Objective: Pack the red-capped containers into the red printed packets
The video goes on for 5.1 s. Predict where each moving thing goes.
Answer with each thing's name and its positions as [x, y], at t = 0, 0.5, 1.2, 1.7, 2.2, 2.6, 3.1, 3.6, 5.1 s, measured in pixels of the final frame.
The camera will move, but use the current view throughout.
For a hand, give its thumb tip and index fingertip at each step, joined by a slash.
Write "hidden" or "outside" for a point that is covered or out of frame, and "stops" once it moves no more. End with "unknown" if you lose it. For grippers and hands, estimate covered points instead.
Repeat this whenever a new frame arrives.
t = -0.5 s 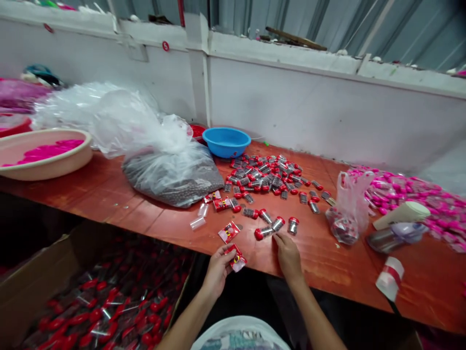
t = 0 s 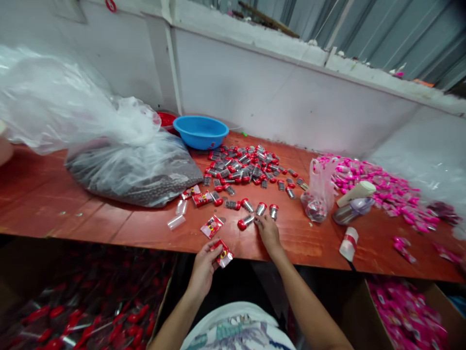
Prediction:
bunch of red printed packets: [222, 254] [212, 247] [215, 223] [221, 224] [227, 223] [231, 226] [232, 225] [235, 222] [217, 225]
red-capped container: [245, 222] [245, 222] [245, 222] [242, 223] [243, 230] [248, 229] [246, 232] [246, 237] [295, 236]
red printed packet: hidden hidden hidden hidden hidden hidden hidden [241, 224] [293, 234]
left hand: [223, 247]/[219, 241] [211, 239]/[207, 236] [219, 222]/[215, 218] [223, 226]/[223, 224] [232, 222]/[231, 220] [236, 220]/[232, 221] [237, 222]/[235, 222] [250, 229]/[244, 224] [219, 228]/[214, 221]
right hand: [257, 220]/[254, 218] [220, 202]/[215, 200] [225, 224]/[222, 217] [251, 225]/[244, 218] [254, 229]/[249, 225] [258, 232]/[254, 227] [257, 235]/[252, 230] [256, 238]/[250, 232] [299, 239]/[299, 233]

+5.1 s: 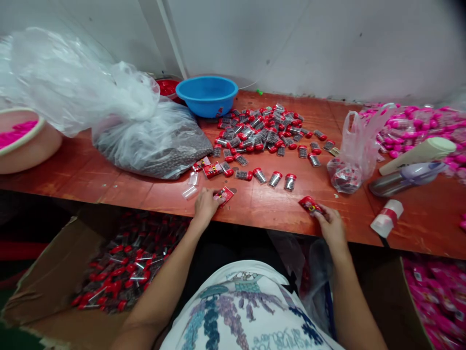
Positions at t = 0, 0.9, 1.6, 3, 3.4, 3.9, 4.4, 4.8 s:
bunch of red printed packets: [225, 195] [261, 249] [241, 231] [230, 205] [232, 204] [229, 199] [234, 197] [241, 201]
red-capped container: [290, 182] [290, 182] [290, 182] [270, 196] [255, 206] [256, 211] [260, 210] [263, 210]
red printed packet: hidden hidden hidden hidden hidden [243, 198] [246, 200] [256, 206]
left hand: [227, 198]/[222, 191] [206, 214]/[212, 199] [245, 236]/[250, 221] [237, 199]/[235, 198] [240, 199]/[238, 197] [249, 204]/[241, 197] [252, 207]/[246, 199] [260, 210]/[255, 203]
right hand: [316, 211]/[318, 204] [242, 231]/[246, 235] [238, 223]/[237, 223] [268, 202]/[271, 188] [254, 213]/[257, 195] [250, 216]/[251, 205] [255, 216]/[257, 207] [259, 217]/[260, 198]

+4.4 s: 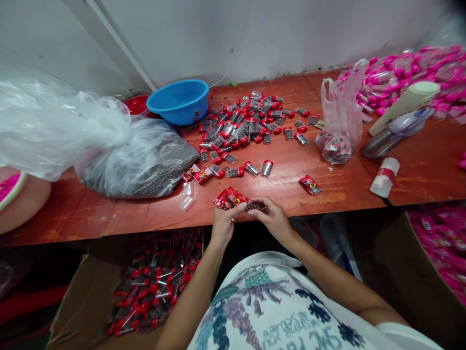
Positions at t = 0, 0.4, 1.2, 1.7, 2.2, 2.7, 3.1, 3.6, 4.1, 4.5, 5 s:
bunch of red printed packets: [225, 199] [232, 201] [234, 206] [227, 207] [223, 207] [222, 207] [219, 205] stops
red-capped container: [254, 205] [256, 204] [295, 186] stops
red-capped container: [267, 168] [267, 168] [267, 168] [266, 169] [264, 184] [251, 194] [244, 207] [246, 204] [246, 204] [245, 207] [249, 208]
red printed packet: [238, 198] [249, 202] [294, 186] stops
left hand: [245, 205]/[237, 198] [253, 206]/[248, 199] [247, 203]/[243, 201] [235, 202]/[231, 200] [227, 198]/[226, 198] [225, 197]/[223, 199] [226, 196]/[224, 198] [224, 196]/[223, 197] [225, 194]/[224, 197] [234, 200]/[230, 199] [241, 207]/[234, 202]
right hand: [251, 212]/[251, 203] [255, 212]/[251, 194] [251, 208]/[248, 203] [261, 173]/[266, 165] [266, 188]/[263, 178] [256, 203]/[253, 192] [248, 215]/[245, 205] [252, 212]/[251, 201] [252, 212]/[251, 202] [249, 215]/[247, 205] [252, 216]/[250, 206]

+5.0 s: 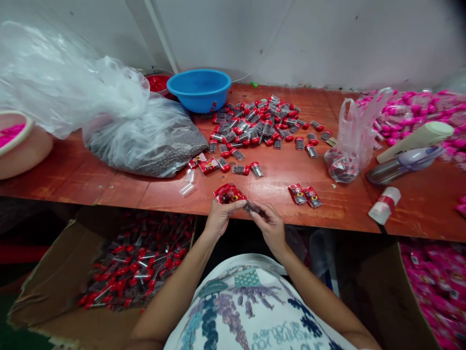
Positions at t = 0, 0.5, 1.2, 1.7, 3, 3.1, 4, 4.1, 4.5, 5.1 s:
bunch of red printed packets: [224, 194] [231, 198] [232, 197] [237, 201] [215, 199] [215, 199] [215, 199] [214, 200] [217, 201] [218, 202]
red-capped container: [250, 206] [254, 204] [254, 207] [257, 209] [290, 197] stops
red-capped container: [256, 170] [256, 170] [256, 170] [256, 170] [253, 173] [255, 179] [243, 205] [242, 205] [247, 200] [248, 204]
red printed packet: [236, 195] [244, 198] [246, 201] [251, 205] [289, 196] stops
left hand: [245, 202]/[238, 196] [252, 205]/[248, 201] [253, 203]/[248, 202] [260, 208]/[255, 206] [221, 189]/[220, 190] [220, 189]/[219, 190] [223, 190]/[220, 190] [223, 190]/[220, 190] [232, 194]/[228, 194] [227, 191]/[225, 192]
right hand: [252, 214]/[252, 204] [254, 211]/[254, 199] [257, 214]/[258, 208] [258, 215]/[257, 208] [254, 177]/[257, 171] [254, 184]/[257, 177] [242, 212]/[244, 200] [242, 212]/[244, 200] [246, 206]/[251, 196] [248, 210]/[252, 200]

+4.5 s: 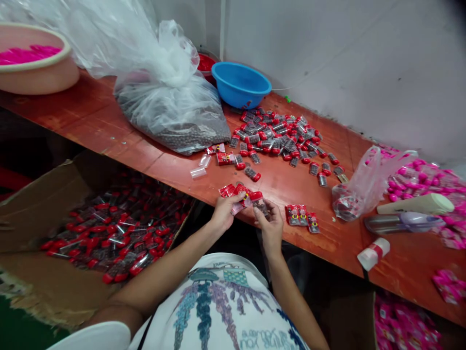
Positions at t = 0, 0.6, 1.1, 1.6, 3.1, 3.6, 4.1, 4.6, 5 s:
bunch of red printed packets: [231, 194] [231, 195] [231, 192] [232, 189] [242, 191] [246, 197] [245, 202] [224, 191] [218, 190]
red-capped container: [260, 203] [260, 208] [259, 206] [259, 208] [261, 210] [261, 212] [286, 206] [284, 209] [284, 209]
red-capped container: [253, 174] [253, 174] [253, 174] [253, 174] [253, 174] [253, 174] [253, 174] [253, 174] [247, 183]
red printed packet: hidden hidden [241, 198] [244, 195] [254, 199] [256, 206] [285, 205] [284, 208] [284, 208]
left hand: [247, 193]/[242, 192] [243, 189]/[240, 188] [246, 190]/[241, 189] [248, 191]/[244, 188] [260, 203]/[257, 194] [263, 210]/[259, 204] [256, 204]/[253, 198] [235, 189]/[231, 186] [225, 183]/[222, 181]
right hand: [257, 209]/[263, 201] [258, 214]/[262, 205] [257, 213]/[262, 205] [257, 215]/[262, 205] [261, 218]/[265, 202] [258, 220]/[261, 206] [269, 213]/[271, 203] [250, 184]/[245, 176] [245, 187]/[246, 181]

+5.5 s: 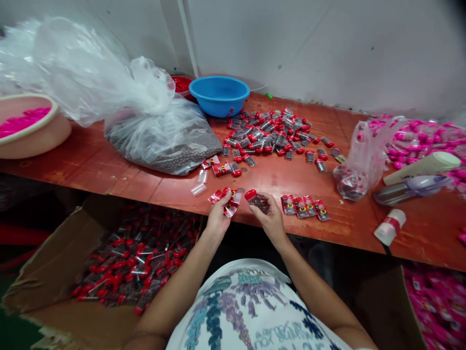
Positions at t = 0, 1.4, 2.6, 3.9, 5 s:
bunch of red printed packets: [226, 199] [231, 197] [238, 197] [241, 208] [209, 199]
red-capped container: [257, 201] [261, 207] [265, 210] [282, 203] [279, 202]
red printed packet: hidden [247, 195] [248, 197] [280, 201] [279, 201]
left hand: [232, 192]/[228, 191] [253, 205]/[248, 197] [258, 205]/[252, 202] [252, 207]/[249, 198] [217, 195]/[215, 193]
right hand: [253, 206]/[256, 194] [256, 212]/[257, 197] [259, 213]/[264, 207] [281, 210]/[284, 198] [240, 186]/[232, 181]

